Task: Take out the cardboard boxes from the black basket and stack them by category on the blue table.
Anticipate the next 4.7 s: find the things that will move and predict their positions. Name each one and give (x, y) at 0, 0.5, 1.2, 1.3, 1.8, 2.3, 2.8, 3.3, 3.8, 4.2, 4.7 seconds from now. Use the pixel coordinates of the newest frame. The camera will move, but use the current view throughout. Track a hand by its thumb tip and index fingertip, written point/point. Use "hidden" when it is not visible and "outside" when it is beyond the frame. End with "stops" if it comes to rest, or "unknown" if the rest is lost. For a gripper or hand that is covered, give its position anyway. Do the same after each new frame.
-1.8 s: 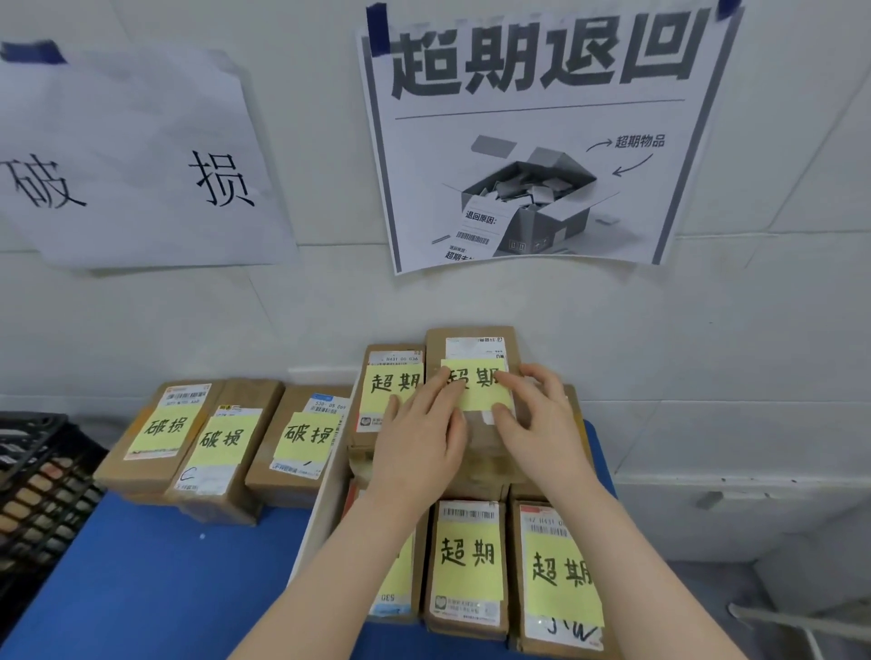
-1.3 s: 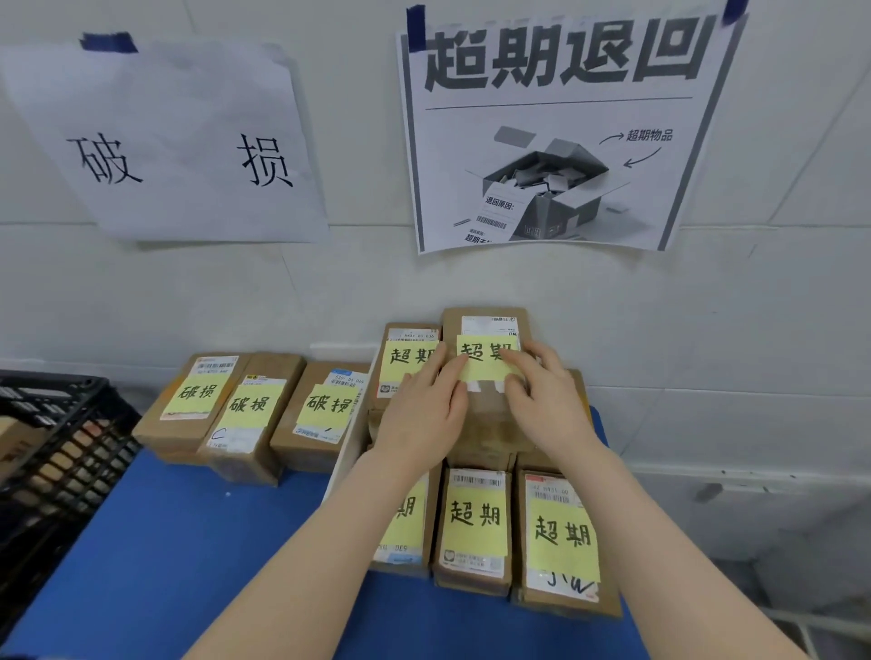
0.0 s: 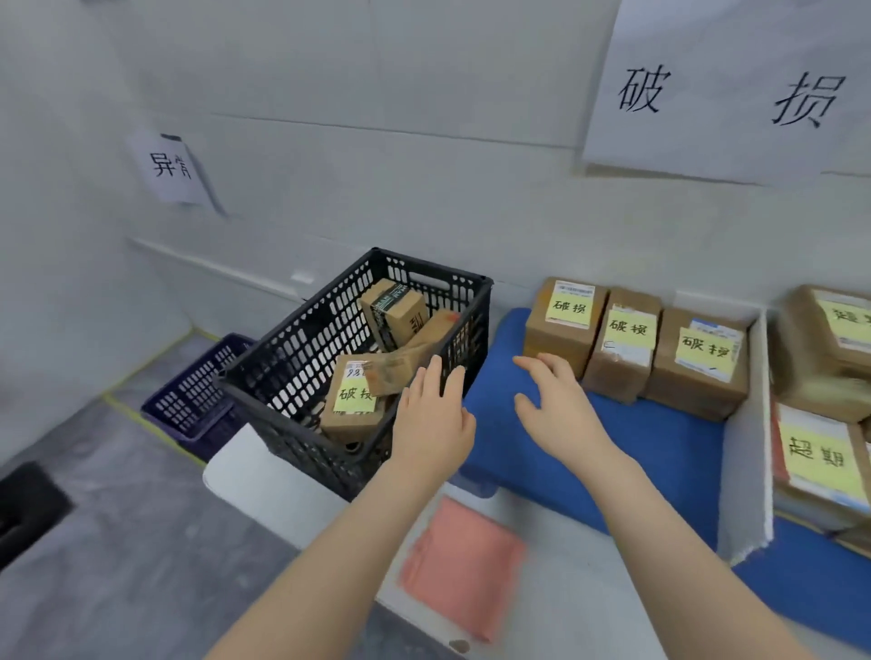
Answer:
cardboard box labeled 破损 with handwritten 7786: (354, 396) (354, 385) (357, 391) (357, 391) (349, 386) (330, 334) (466, 294) (655, 406) (661, 463) (677, 442) (683, 434)
small clear-taped cardboard box labeled 破损: (395, 369) (382, 370) (374, 410) stops
left hand: (459, 407)/(456, 363) (350, 406)/(347, 393) (331, 411)/(342, 367) (329, 409)/(343, 365) (324, 380)/(344, 353) (305, 324)/(320, 293) (436, 298)/(458, 256) (649, 413)/(662, 360) (647, 470)/(660, 427) (669, 449)/(675, 409) (680, 434)/(681, 397)
right hand: (520, 391)/(516, 353) (390, 362)/(374, 344) (355, 417)/(354, 388) (351, 423)/(348, 382) (335, 389)/(347, 365) (322, 333)/(325, 314) (458, 314)/(458, 285) (683, 434)/(676, 397) (679, 489)/(676, 450) (699, 457)/(702, 423) (691, 438)/(696, 413)

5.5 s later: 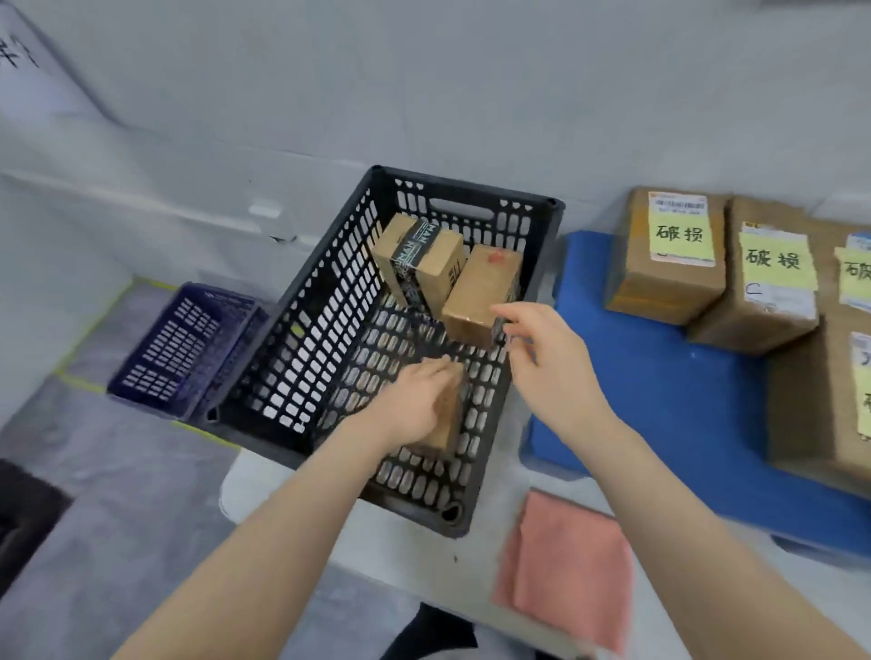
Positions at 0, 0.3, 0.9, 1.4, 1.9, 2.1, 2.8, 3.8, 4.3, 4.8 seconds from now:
small clear-taped cardboard box labeled 破损: (435, 408) (428, 402) (422, 366) (444, 376) (441, 384) (442, 392) (410, 378) (401, 386) (402, 290) (626, 290)
left hand: (421, 404)/(454, 366) (394, 402)/(432, 356) (394, 355)/(415, 314) (421, 385)/(443, 340) (407, 382)/(435, 348) (408, 383)/(444, 351) (379, 370)/(384, 325) (383, 405)/(390, 348) (391, 319)/(383, 247) (618, 325)/(637, 244)
right hand: (523, 339)/(489, 307) (475, 352)/(454, 323) (436, 373)/(443, 364) (457, 383)/(466, 348) (447, 391)/(471, 372) (443, 392)/(464, 374) (427, 387)/(425, 367) (413, 401)/(416, 355) (410, 319)/(427, 253) (648, 331)/(689, 259)

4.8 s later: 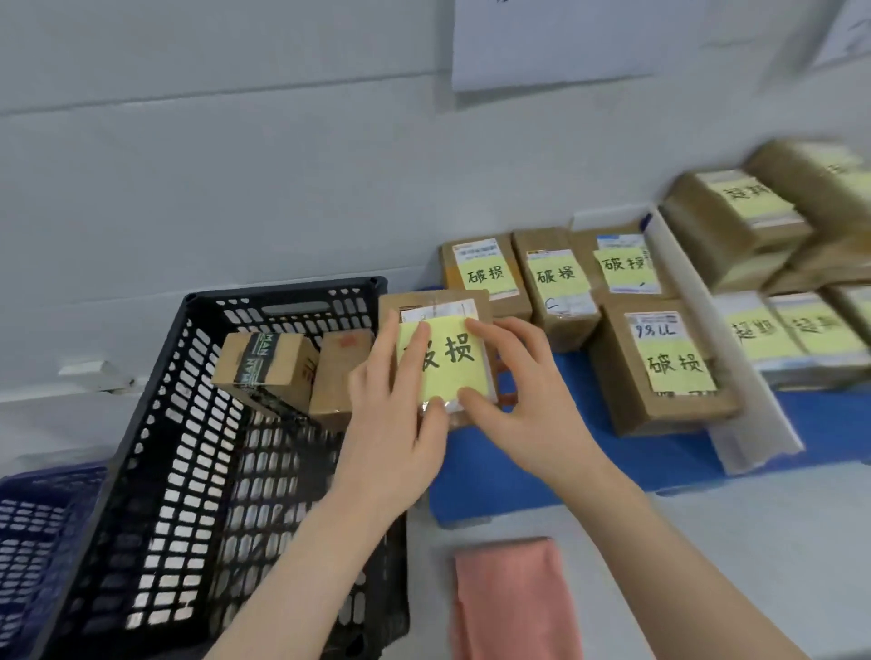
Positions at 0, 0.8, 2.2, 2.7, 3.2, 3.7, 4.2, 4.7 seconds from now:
small clear-taped cardboard box labeled 破损: (438, 357) (560, 398) (583, 381) stops
cardboard box with black printed tape: (267, 372) (267, 372) (266, 373) (285, 427) (299, 444) (276, 428) (270, 338) (489, 400)
left hand: (435, 396)/(425, 321) (560, 422)/(558, 378) (217, 420)/(214, 378) (230, 404)/(244, 389) (260, 466)/(261, 428) (239, 462)/(242, 420) (222, 405)/(224, 333) (483, 443)/(483, 384)
right hand: (463, 390)/(469, 320) (595, 425)/(585, 381) (289, 348)/(271, 318) (282, 437)/(269, 418) (308, 467)/(297, 437) (272, 461)/(267, 424) (283, 394)/(265, 343) (521, 437)/(504, 397)

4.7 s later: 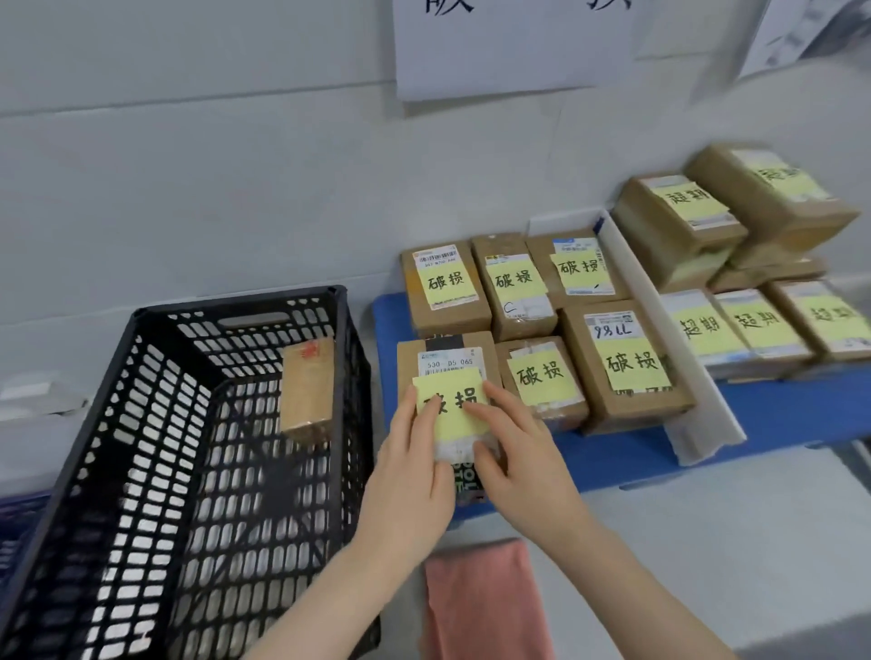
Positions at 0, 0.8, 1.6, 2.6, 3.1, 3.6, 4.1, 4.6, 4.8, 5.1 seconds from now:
cardboard box with black printed tape: (450, 406) (462, 390) stops
narrow cardboard box with red stamp: (308, 388) (308, 388) (285, 387) (263, 405) (228, 371) (303, 295) (536, 276) (617, 256) (606, 243) (590, 240)
left hand: (440, 449)/(439, 390) (446, 408)/(443, 364) (268, 409)/(261, 384) (248, 425)/(242, 389) (197, 402)/(195, 354) (270, 342)/(268, 275) (548, 320)/(531, 255) (642, 278)/(627, 234) (626, 254)/(607, 221) (607, 246)/(587, 223)
right hand: (478, 442)/(460, 403) (496, 402)/(472, 364) (316, 376)/(287, 347) (270, 426)/(266, 388) (231, 395)/(230, 354) (320, 332)/(305, 280) (588, 314)/(558, 261) (669, 276)/(640, 241) (651, 252)/(623, 225) (629, 247)/(607, 226)

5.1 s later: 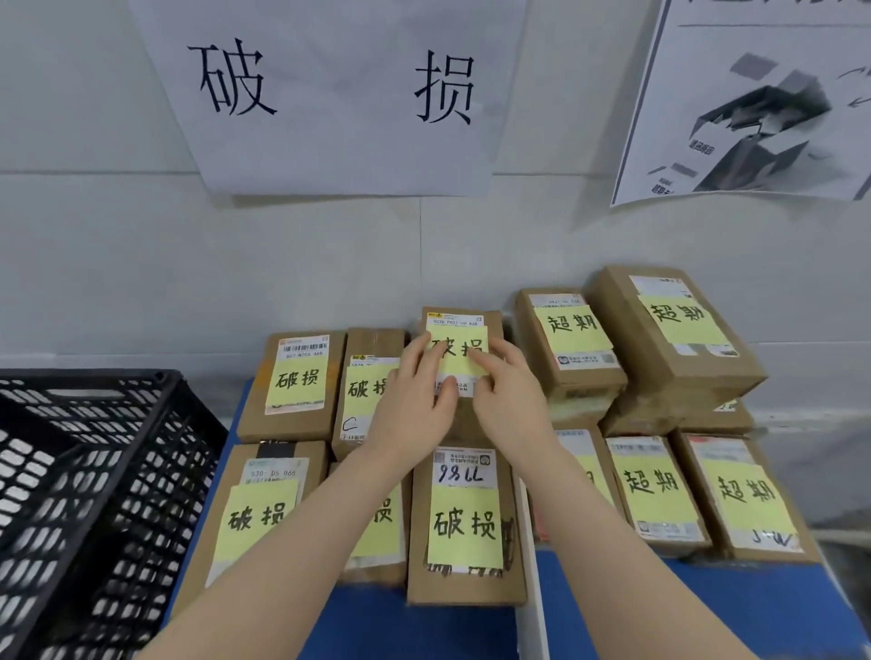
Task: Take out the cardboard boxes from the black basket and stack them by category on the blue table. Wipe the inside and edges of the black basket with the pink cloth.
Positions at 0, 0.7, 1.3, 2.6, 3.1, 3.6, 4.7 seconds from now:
narrow cardboard box with red stamp: (461, 357) (462, 347) (460, 337) (500, 330) stops
pink cloth: outside outside outside outside outside outside (70, 594)
black plastic basket: (88, 517) (88, 517) (88, 517) (88, 517) (88, 517) (88, 517) (151, 532)
left hand: (453, 376)/(446, 341) (455, 358)/(449, 326) (427, 352)/(419, 298) outside outside outside outside
right hand: (484, 378)/(469, 348) (481, 361)/(470, 327) (467, 359)/(448, 317) outside outside outside outside

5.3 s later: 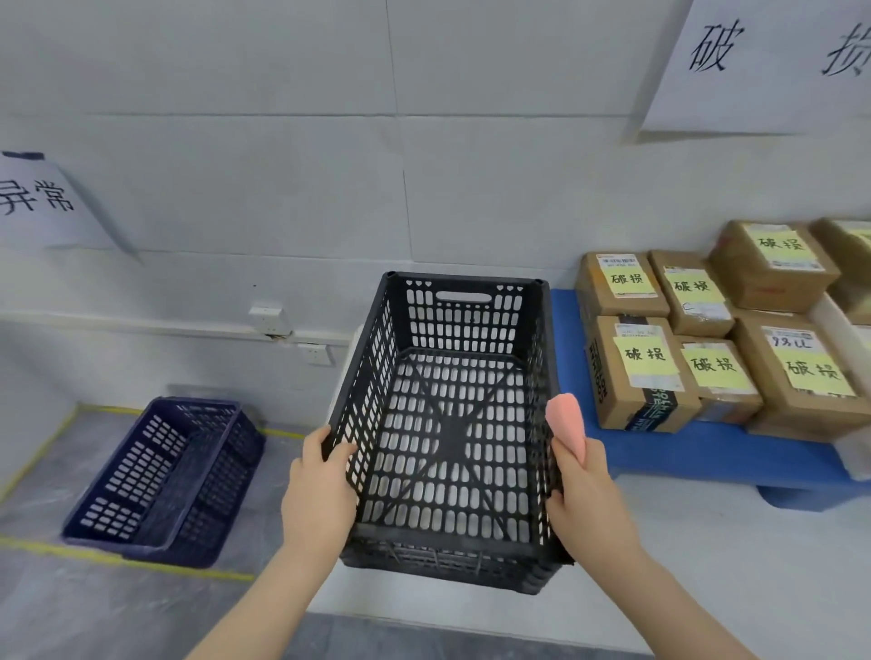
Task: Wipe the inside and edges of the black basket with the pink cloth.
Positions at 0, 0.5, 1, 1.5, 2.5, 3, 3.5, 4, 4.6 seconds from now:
pink cloth: (566, 425) (597, 458) (572, 364) (590, 425) (402, 323) (473, 321) (547, 309) (568, 342) (567, 495)
black plastic basket: (449, 429) (463, 453) (466, 457) (472, 496) (493, 467) (490, 473) (477, 487) (469, 500) (449, 453)
left hand: (329, 486)/(350, 450) (345, 531)/(363, 487) (379, 416)/(373, 378) (366, 483)/(364, 420) (375, 407)/(367, 346) (372, 397)/(363, 341) (376, 392)/(369, 343) (358, 466)/(349, 404) (350, 426)/(343, 369)
right hand: (562, 489)/(546, 432) (588, 526)/(583, 463) (577, 424)/(568, 392) (591, 488)/(576, 438) (391, 343)/(368, 317) (470, 339)/(451, 304) (573, 323)/(560, 313) (593, 379)/(554, 341) (621, 558)/(559, 499)

